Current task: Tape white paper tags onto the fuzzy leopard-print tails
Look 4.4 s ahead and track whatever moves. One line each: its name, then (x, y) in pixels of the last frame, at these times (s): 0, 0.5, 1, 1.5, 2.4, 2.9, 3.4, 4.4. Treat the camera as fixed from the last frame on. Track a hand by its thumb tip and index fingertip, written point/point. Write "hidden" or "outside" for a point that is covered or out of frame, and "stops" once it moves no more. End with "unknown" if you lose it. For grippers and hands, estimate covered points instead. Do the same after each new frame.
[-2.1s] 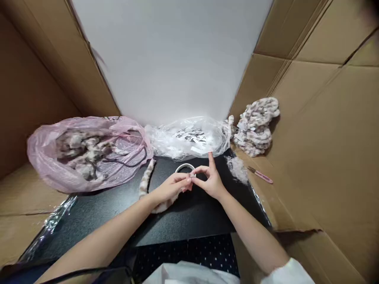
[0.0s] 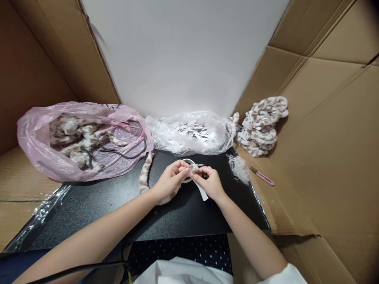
white paper tag: (196, 166) (203, 183) (206, 202) (198, 199) (188, 205) (191, 199) (191, 201) (187, 193)
strip of white tape: (202, 191) (188, 205) (190, 194) (191, 184) (190, 176) (188, 178) (189, 181) (189, 174)
left hand: (193, 168)/(189, 170) (197, 195)/(207, 193) (199, 208)/(200, 217) (191, 199)/(194, 206) (184, 192)/(185, 195) (183, 188)/(181, 187) (183, 195)/(190, 193) (185, 190)/(187, 192)
right hand: (193, 173)/(195, 177) (197, 177)/(201, 184) (194, 200)/(190, 208) (188, 190)/(191, 193) (187, 185)/(186, 190) (185, 184)/(184, 187) (183, 184)/(185, 188) (187, 184)/(185, 187)

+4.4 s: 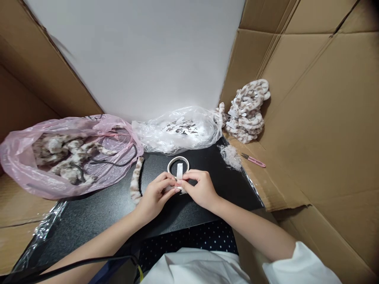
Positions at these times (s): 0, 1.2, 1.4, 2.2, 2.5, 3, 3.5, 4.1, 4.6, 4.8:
fuzzy leopard-print tail: (136, 198) (149, 209) (147, 209) (147, 211) (144, 213) (132, 197) (135, 198) stops
white paper tag: (179, 189) (179, 178) (179, 180) (178, 183) (177, 186) (188, 195) (193, 196) (186, 189) (183, 184) (182, 183)
strip of white tape: (179, 171) (177, 185) (173, 191) (174, 194) (173, 196) (173, 197) (178, 183) (182, 175) (181, 179) (180, 181)
left hand: (177, 187)/(180, 188) (178, 180)/(174, 177) (176, 181)/(175, 178) (178, 183)/(176, 181) (178, 188)/(176, 185) (175, 189)/(177, 191) (181, 199)/(183, 202) (180, 189)/(182, 192) (179, 186)/(179, 190) (178, 185)/(176, 188)
right hand: (178, 181)/(176, 183) (177, 181)/(175, 186) (176, 185)/(175, 190) (177, 186)/(176, 190) (177, 189)/(177, 192) (184, 172)/(182, 180) (176, 191)/(180, 178) (178, 180)/(186, 174) (180, 180)/(188, 177) (178, 183)/(187, 175)

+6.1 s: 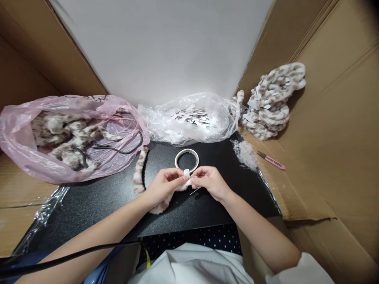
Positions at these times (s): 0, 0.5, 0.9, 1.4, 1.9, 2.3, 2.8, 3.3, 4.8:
fuzzy leopard-print tail: (153, 209) (151, 211) (151, 212) (141, 192) (149, 212) stops
white paper tag: (194, 189) (193, 193) (199, 196) (201, 192) (196, 191) (194, 191) (197, 194) (202, 194) (196, 190)
strip of white tape: (187, 174) (186, 175) (189, 185) (192, 187) (185, 176) (185, 179) (186, 181) stops
left hand: (191, 178)/(187, 181) (190, 179)/(186, 184) (189, 188)/(187, 193) (192, 192)/(190, 191) (189, 180)/(183, 184) (187, 177)/(184, 182) (187, 179)/(185, 186) (190, 185)/(187, 186) (181, 165)/(188, 182)
right hand: (187, 182)/(193, 179) (190, 187)/(190, 185) (189, 188)/(195, 183) (192, 184)/(196, 180) (187, 185)/(188, 183) (190, 186)/(187, 189) (188, 185)/(190, 186) (186, 186)/(195, 182) (190, 183)/(193, 180)

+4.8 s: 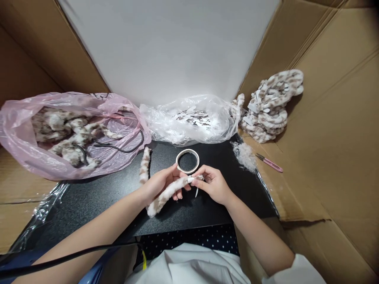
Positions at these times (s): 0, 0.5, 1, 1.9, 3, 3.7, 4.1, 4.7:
fuzzy leopard-print tail: (152, 211) (150, 215) (153, 213) (150, 194) (174, 198) (174, 202) stops
white paper tag: (197, 189) (193, 188) (187, 182) (124, 168) (172, 151) (171, 148) (177, 155) (178, 156)
strip of white tape: (190, 180) (186, 187) hidden hidden hidden hidden hidden hidden
left hand: (182, 164)/(189, 182) (191, 182)/(182, 195) (191, 185)/(183, 197) (118, 175)/(120, 190) (172, 154)/(174, 153) (176, 155)/(179, 154) (179, 160)/(180, 158) (181, 164)/(181, 161)
right hand: (192, 182)/(194, 180) (190, 189)/(188, 190) (192, 184)/(193, 177) (199, 123)/(195, 128) (181, 159)/(182, 158) (182, 160)/(183, 160) (180, 161)/(181, 159) (184, 159)/(188, 159)

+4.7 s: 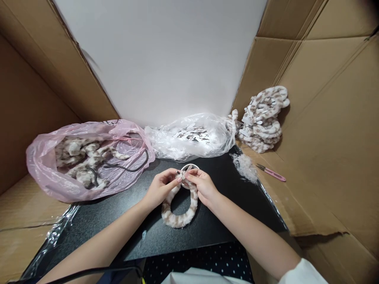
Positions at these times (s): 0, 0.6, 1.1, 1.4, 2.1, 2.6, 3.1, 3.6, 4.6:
fuzzy leopard-print tail: (178, 221) (176, 222) (178, 225) (181, 221) (184, 224) (185, 228) (183, 230) (181, 236) (179, 235)
white tape roll: (190, 176) (190, 176) (190, 176) (190, 176) (190, 176) (190, 176) (190, 176) (190, 176) (174, 165)
white paper tag: (180, 172) (179, 171) (181, 168) (176, 168) (169, 187) (177, 182) (173, 186) (167, 195) (167, 194)
left hand: (183, 179)/(183, 176) (181, 175)/(180, 172) (182, 181)/(186, 171) (177, 178)/(183, 174) (171, 176)/(178, 171) (178, 182)/(173, 180) (173, 183)/(172, 173) (177, 185)/(178, 188) (175, 179)/(176, 180)
right hand: (184, 175)/(189, 174) (183, 179)/(188, 174) (183, 179)/(190, 171) (182, 182)/(183, 178) (177, 183)/(180, 185) (175, 187)/(176, 180) (175, 188)/(179, 181) (189, 177)/(190, 175) (189, 172)/(192, 162)

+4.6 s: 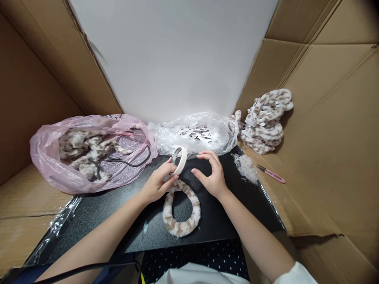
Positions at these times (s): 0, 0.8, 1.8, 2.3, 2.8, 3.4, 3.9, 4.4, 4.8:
fuzzy leopard-print tail: (181, 229) (181, 229) (181, 229) (181, 229) (181, 229) (181, 229) (181, 229) (180, 227) (183, 211)
white tape roll: (178, 161) (179, 164) (172, 161) (160, 154) (162, 154) (162, 154) (146, 168) (143, 170) (143, 170)
white paper tag: (170, 190) (170, 190) (170, 190) (170, 190) (170, 190) (170, 190) (170, 190) (168, 183) (177, 176)
strip of white tape: hidden hidden (187, 181) (185, 162) (171, 164) (174, 154) (184, 155) (176, 151) (201, 147)
left hand: (177, 175)/(178, 176) (180, 179)/(181, 181) (165, 169)/(165, 174) (162, 163)/(162, 167) (167, 164)/(163, 171) (167, 151)/(157, 163) (156, 174)/(148, 180) (165, 180)/(162, 180) (182, 169)/(185, 169)
right hand: (193, 169)/(195, 159) (188, 173)/(191, 172) (200, 187)/(205, 178) (203, 161)/(211, 161) (171, 164)/(176, 166) (177, 170)/(177, 171) (195, 176)/(191, 149) (169, 178)/(174, 149) (182, 172)/(196, 145)

